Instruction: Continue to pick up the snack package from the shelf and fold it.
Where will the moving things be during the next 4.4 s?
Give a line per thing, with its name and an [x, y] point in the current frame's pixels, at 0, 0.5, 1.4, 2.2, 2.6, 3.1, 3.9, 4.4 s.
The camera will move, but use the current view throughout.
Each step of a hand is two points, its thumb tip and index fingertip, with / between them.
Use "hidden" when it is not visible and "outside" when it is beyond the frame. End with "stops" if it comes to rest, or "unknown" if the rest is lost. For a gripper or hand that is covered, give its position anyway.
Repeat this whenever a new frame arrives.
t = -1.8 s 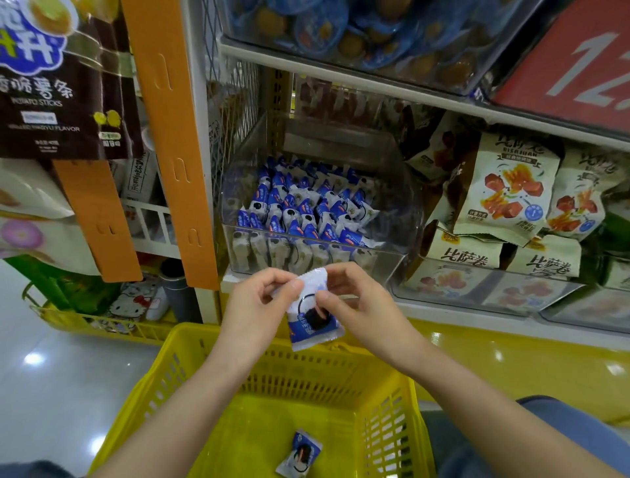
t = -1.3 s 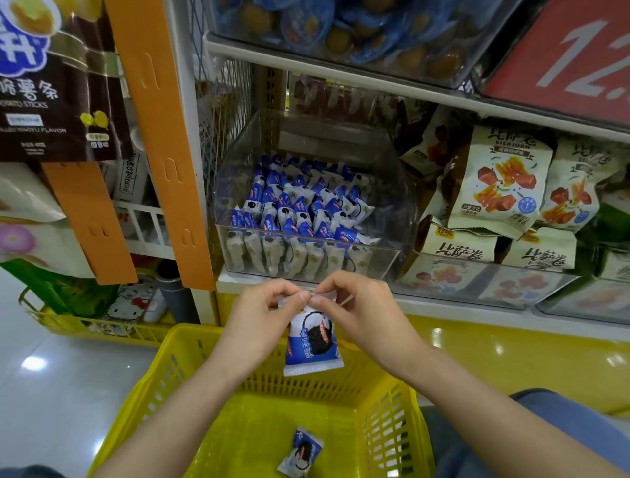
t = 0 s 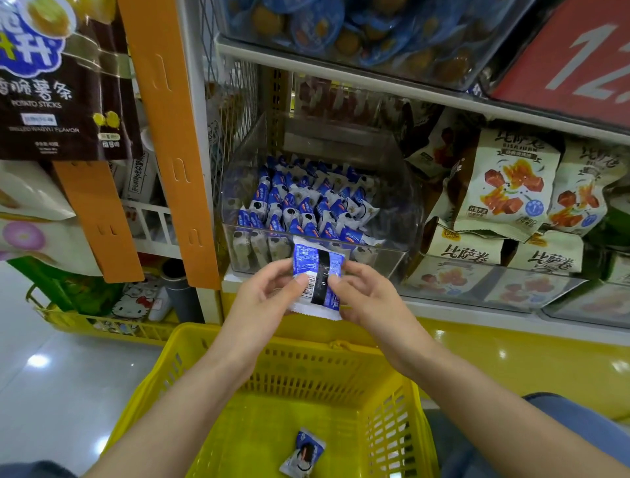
blue and white cookie packet: [317, 279] [320, 286] [313, 296] [313, 271] [317, 264] [363, 171] [378, 213] [366, 215]
left hand: [309, 272]/[315, 255] [321, 300]/[315, 268] [308, 284]/[309, 276] [310, 274]/[315, 258] [293, 248]/[310, 254] [284, 222]/[291, 213] [278, 221]/[291, 223] [279, 224]/[293, 222]
right hand: [325, 275]/[324, 260] [319, 283]/[322, 278] [300, 305]/[321, 291] [301, 293]/[312, 266] [315, 282]/[317, 263] [361, 175]/[367, 162] [371, 218]/[379, 210] [354, 223]/[366, 222]

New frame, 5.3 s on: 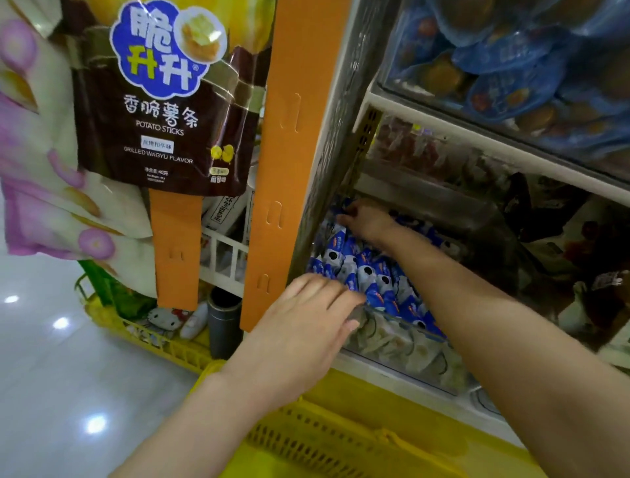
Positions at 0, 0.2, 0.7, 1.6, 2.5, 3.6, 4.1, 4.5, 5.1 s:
blue and white cookie packet: hidden [344, 207] [380, 203] [385, 436] [384, 405] [374, 465] [407, 362] [375, 366] [396, 396]
left hand: [359, 314]/[366, 294] [360, 314]/[365, 300] [369, 309]/[379, 283] [388, 377]/[382, 393] [362, 370]/[381, 393] [377, 387]/[377, 426] [374, 355]/[395, 370] [376, 377]/[386, 349] [404, 411]/[399, 381]
right hand: [334, 215]/[343, 216] [338, 214]/[347, 219] [401, 186]/[395, 183] [391, 394]/[394, 408] [394, 424]/[376, 410] [379, 407]/[382, 418] [435, 379]/[437, 382] [421, 380]/[425, 357] [397, 392]/[387, 380]

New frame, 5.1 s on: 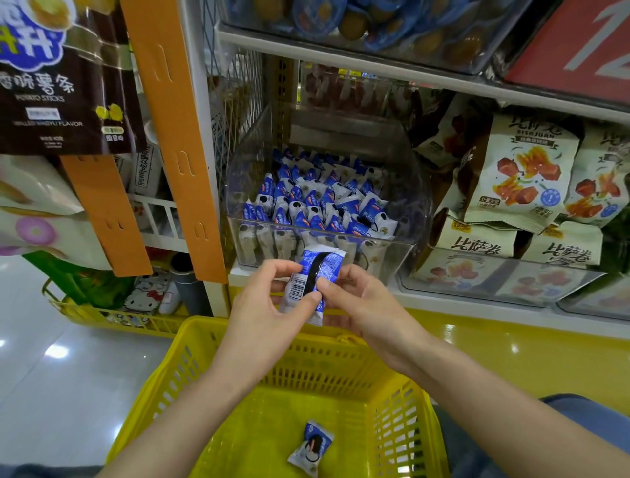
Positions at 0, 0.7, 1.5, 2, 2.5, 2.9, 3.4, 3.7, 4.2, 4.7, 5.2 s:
blue and white cookie packet: [313, 283] [308, 297] [312, 286] [314, 258] [288, 151] [273, 159] [268, 165] hidden hidden hidden hidden
blue and white cookie packet: hidden hidden hidden hidden hidden hidden hidden hidden [289, 170] [305, 155] [307, 274]
left hand: [319, 291]/[309, 269] [300, 279]/[302, 271] [286, 258]/[298, 273] [271, 229]/[280, 234] [279, 224]/[276, 236] [281, 222]/[280, 231] [278, 221]/[281, 230] [278, 221]/[281, 231] [279, 220]/[280, 231] [279, 218]/[285, 215] [296, 257]/[311, 262]
right hand: [313, 280]/[311, 278] [298, 298]/[305, 271] [293, 309]/[303, 276] [318, 257]/[312, 252] [291, 139]/[294, 155] [267, 164]/[282, 172] [267, 169]/[269, 162] [270, 163]/[271, 159] [286, 165]/[286, 166] [330, 123]/[322, 125] [330, 240]/[318, 233]

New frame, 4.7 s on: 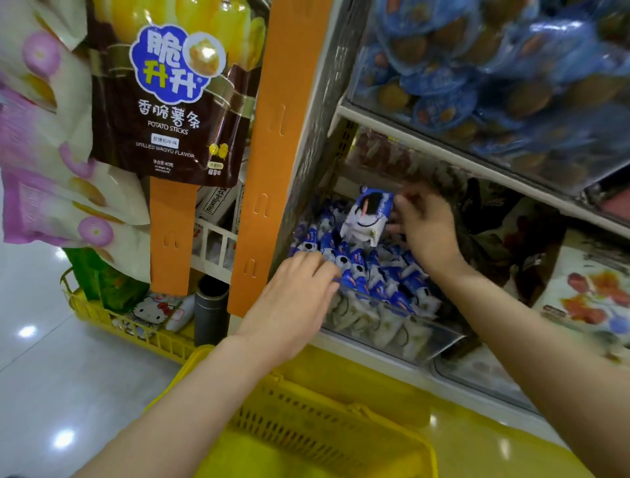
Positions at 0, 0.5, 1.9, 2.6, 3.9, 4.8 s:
blue and white cookie packet: [367, 217] [361, 346] [372, 349] [354, 368] [363, 371] [352, 374]
left hand: [337, 277]/[340, 272] [356, 325]/[368, 333] [366, 362]/[356, 343] [341, 331]/[347, 342] [378, 386]/[368, 357] [357, 365]/[339, 333]
right hand: [399, 194]/[391, 195] [395, 317]/[382, 305] [398, 343]/[389, 344] [344, 387]/[351, 369] [390, 338]/[369, 344] [369, 362]/[355, 351]

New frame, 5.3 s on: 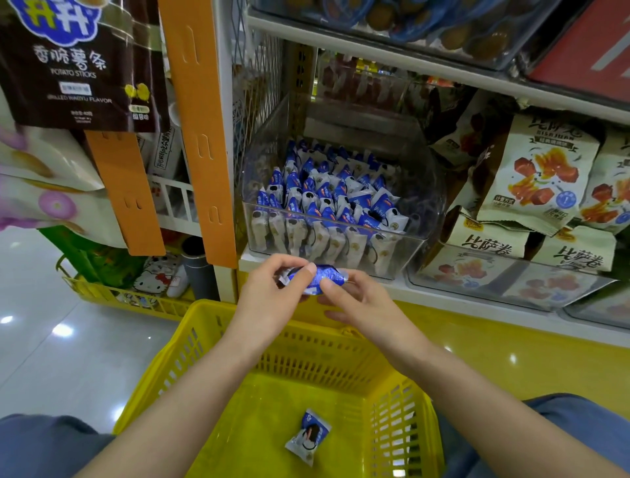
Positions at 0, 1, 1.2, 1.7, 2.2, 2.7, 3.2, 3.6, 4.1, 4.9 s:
blue and white cookie packet: [313, 279] [322, 288] [327, 285] [331, 280] [324, 298] [313, 270] [308, 237] [254, 190] [234, 174] [271, 184]
blue and white cookie packet: hidden hidden hidden hidden hidden hidden hidden hidden [310, 163] [267, 240]
left hand: [313, 262]/[312, 262] [307, 269]/[317, 264] [314, 275]/[322, 263] [322, 265]/[331, 260] [313, 260]/[322, 265] [309, 247]/[304, 241] [307, 238]/[303, 219] [253, 183]/[247, 173] [233, 169]/[228, 156] [263, 202]/[277, 207]
right hand: [319, 281]/[322, 270] [313, 285]/[324, 257] [316, 287]/[326, 254] [306, 305]/[335, 247] [333, 267]/[326, 266] [321, 277]/[318, 263] [312, 269]/[316, 238] [310, 152]/[309, 148] [303, 168]/[313, 172] [274, 221]/[278, 226]

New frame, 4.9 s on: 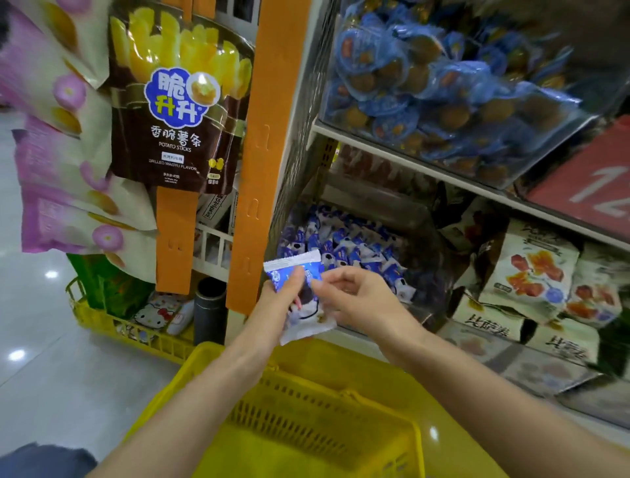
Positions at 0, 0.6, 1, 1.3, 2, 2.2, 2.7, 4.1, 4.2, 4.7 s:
blue and white cookie packet: [309, 248] [328, 256] [337, 213] [331, 225] hidden hidden hidden hidden hidden hidden
blue and white cookie packet: [300, 297] [285, 290] [275, 270] [276, 258] [293, 268] [303, 285] [324, 352] [319, 362] [320, 363] [344, 315]
left hand: [308, 266]/[308, 267] [302, 273]/[300, 261] [282, 255]/[278, 245] [284, 243]/[280, 233] [302, 256]/[298, 245] [313, 275]/[307, 257] [326, 304]/[328, 320] [321, 320]/[327, 333] [322, 322]/[328, 334] [316, 313]/[319, 327]
right hand: [310, 281]/[311, 285] [332, 259]/[324, 264] [339, 215]/[344, 226] [324, 234]/[336, 236] [323, 210]/[324, 220] [325, 214]/[312, 229] [329, 319]/[331, 326] [321, 333]/[324, 332] [324, 332]/[327, 333] [354, 307]/[357, 308]

